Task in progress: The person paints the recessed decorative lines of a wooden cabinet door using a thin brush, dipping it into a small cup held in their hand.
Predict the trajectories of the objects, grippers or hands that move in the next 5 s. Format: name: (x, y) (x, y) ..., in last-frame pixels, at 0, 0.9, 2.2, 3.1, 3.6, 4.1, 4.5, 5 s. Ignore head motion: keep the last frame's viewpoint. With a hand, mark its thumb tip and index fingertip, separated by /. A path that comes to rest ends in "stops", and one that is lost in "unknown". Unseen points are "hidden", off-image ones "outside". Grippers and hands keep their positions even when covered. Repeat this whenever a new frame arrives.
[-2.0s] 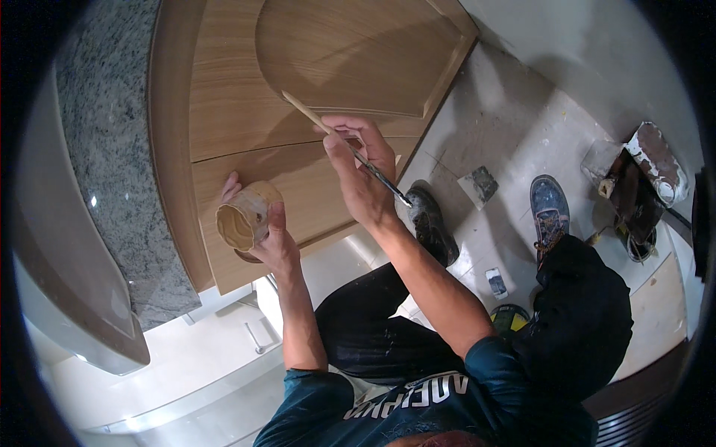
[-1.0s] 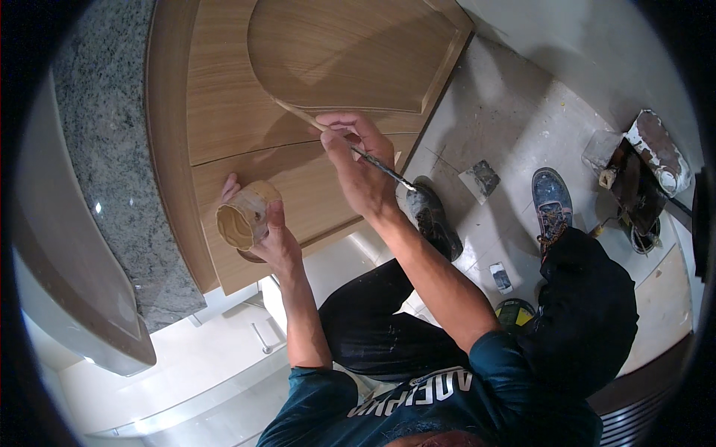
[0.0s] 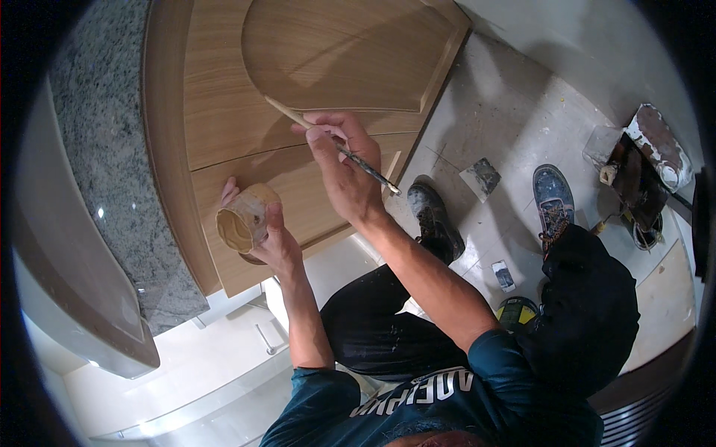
thin paintbrush: (332, 143) (323, 146) (345, 147) (354, 162) (357, 161) (347, 168) (347, 172) (336, 174)
right hand: (312, 131)/(310, 121) (308, 136)/(306, 124) (327, 135)/(323, 129) (343, 151)/(338, 136) (343, 153)/(340, 135) (332, 163)/(331, 140) (332, 166)/(330, 143) (324, 171)/(322, 143)

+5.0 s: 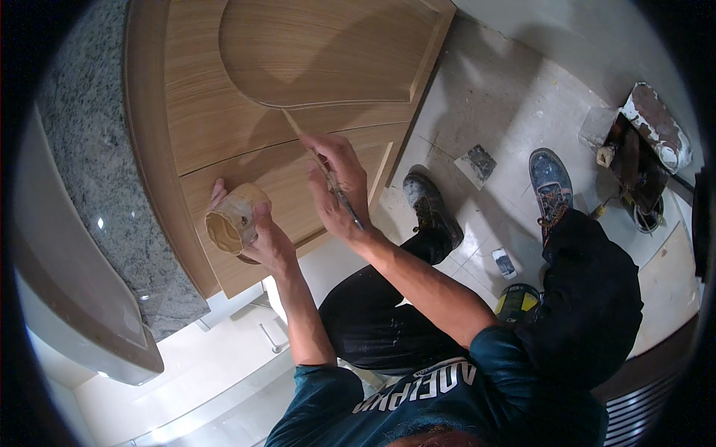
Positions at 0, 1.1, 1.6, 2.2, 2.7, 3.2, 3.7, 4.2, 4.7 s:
thin paintbrush: (323, 169) (324, 166) (322, 165) (314, 164) (319, 155) (313, 159) (301, 151) (393, 120) (113, 213)
small cup of tan paint: (235, 220) (234, 222) (233, 222) (233, 225) (231, 225) (232, 224) (232, 223) (239, 227) (297, 191)
left hand: (258, 202)/(223, 190) (258, 205)/(219, 192) (256, 205)/(218, 191) (254, 205)/(216, 192) (254, 205)/(215, 192) (255, 207)/(217, 193) (254, 206)/(217, 192) (270, 210)/(235, 188) (339, 201)/(297, 170)
right hand: (311, 166)/(307, 138) (307, 162)/(303, 136) (305, 159)/(301, 134) (296, 159)/(292, 131) (299, 149)/(293, 123) (296, 154)/(290, 128) (280, 140)/(274, 114) (370, 100)/(363, 87) (142, 238)/(150, 196)

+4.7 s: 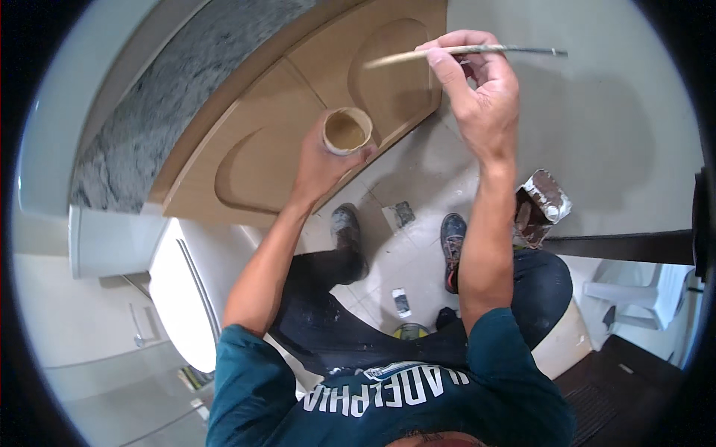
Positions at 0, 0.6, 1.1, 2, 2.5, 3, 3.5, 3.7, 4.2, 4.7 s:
thin paintbrush: (465, 50) (384, 109) (364, 108) (385, 89) (371, 104) (388, 86) (373, 103) (373, 107) (376, 105) (414, 75)
small cup of tan paint: (347, 132) (355, 138) (351, 140) (351, 137) (351, 140) (349, 138) (353, 144) (353, 143) (352, 144) (319, 118)
left hand: (375, 151)/(358, 119) (366, 154)/(349, 115) (360, 158)/(344, 119) (361, 159)/(344, 119) (359, 162)/(345, 120) (358, 157)/(342, 118) (360, 159)/(346, 123) (359, 158)/(344, 121) (359, 157)/(344, 121) (342, 133)/(310, 100)
right hand: (440, 56)/(440, 54) (363, 132)/(372, 122) (354, 133)/(354, 120) (371, 108)/(376, 96) (360, 129)/(363, 117) (370, 110)/(378, 99) (360, 129)/(369, 116) (361, 130)/(368, 118) (364, 128)/(371, 116) (407, 75)/(412, 73)

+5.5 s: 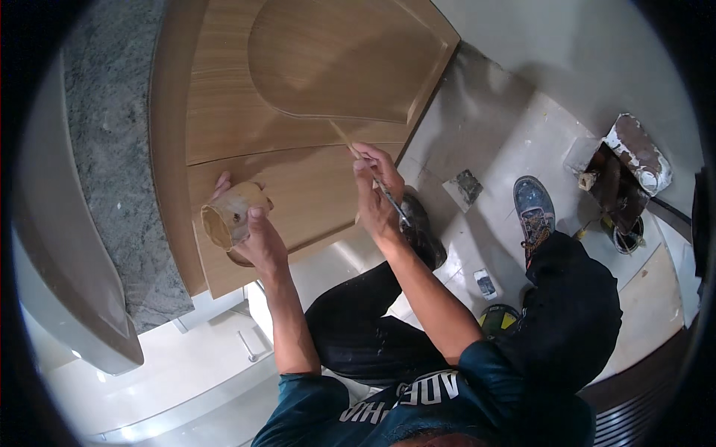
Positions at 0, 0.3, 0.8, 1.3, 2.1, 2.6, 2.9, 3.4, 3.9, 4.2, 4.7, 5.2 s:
thin paintbrush: (370, 172) (362, 171) (356, 172) (355, 172) (358, 174) (360, 172) (355, 171) (354, 174) (358, 174) (356, 170) stops
right hand: (359, 161)/(359, 146) (350, 163)/(351, 142) (346, 168)/(349, 142) (345, 170)/(348, 142) (346, 170)/(345, 146) (348, 167)/(348, 143) (344, 166)/(346, 142) (344, 169)/(344, 145) (345, 167)/(346, 144) (346, 164)/(344, 141) (344, 166)/(343, 144) (339, 164)/(336, 142)

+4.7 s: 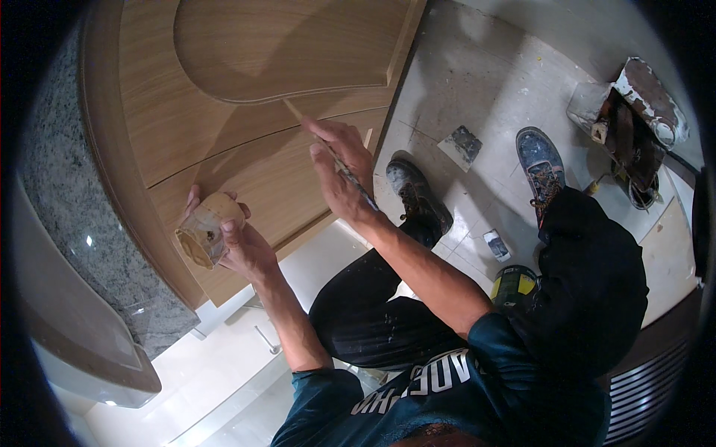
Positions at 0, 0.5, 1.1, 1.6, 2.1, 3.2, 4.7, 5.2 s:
thin paintbrush: (331, 153) (327, 152) (342, 142) (336, 142) (390, 110) (336, 49) (334, 56) (336, 56)
left hand: (227, 221)/(195, 199) (226, 222)/(193, 200) (227, 221)/(194, 199) (227, 219)/(194, 198) (229, 217)/(198, 196) (236, 208)/(201, 192) stops
right hand: (319, 147)/(313, 122) (313, 146)/(305, 121) (325, 135)/(316, 112) (317, 138)/(310, 114) (355, 94)/(354, 90) (308, 63)/(318, 49) (305, 73)/(314, 57) (305, 74)/(316, 59)

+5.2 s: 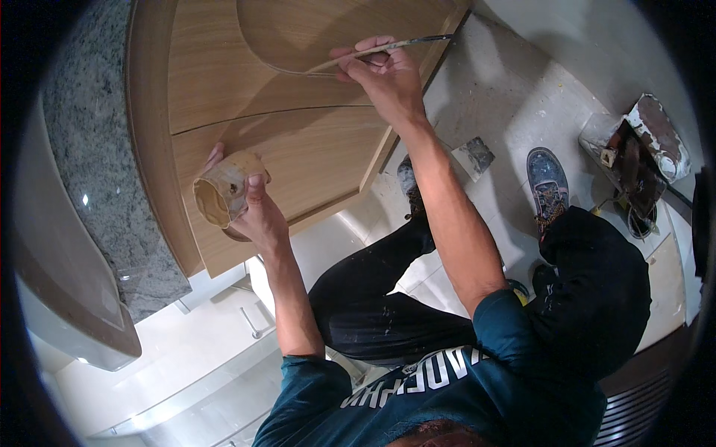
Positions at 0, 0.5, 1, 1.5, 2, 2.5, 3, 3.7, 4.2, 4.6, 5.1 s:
thin paintbrush: (379, 48) (377, 50) (381, 53) (387, 55) (384, 55) (385, 59) (384, 51) (376, 52) (375, 56) (379, 57) (390, 61)
right hand: (348, 58)/(360, 47) (345, 58)/(356, 48) (345, 60)/(358, 48) (355, 60)/(368, 51) (352, 62)/(368, 52) (356, 64)/(371, 54) (361, 51)/(369, 49) (354, 54)/(363, 49) (352, 56)/(362, 50) (354, 58)/(367, 52) (365, 61)/(377, 56)

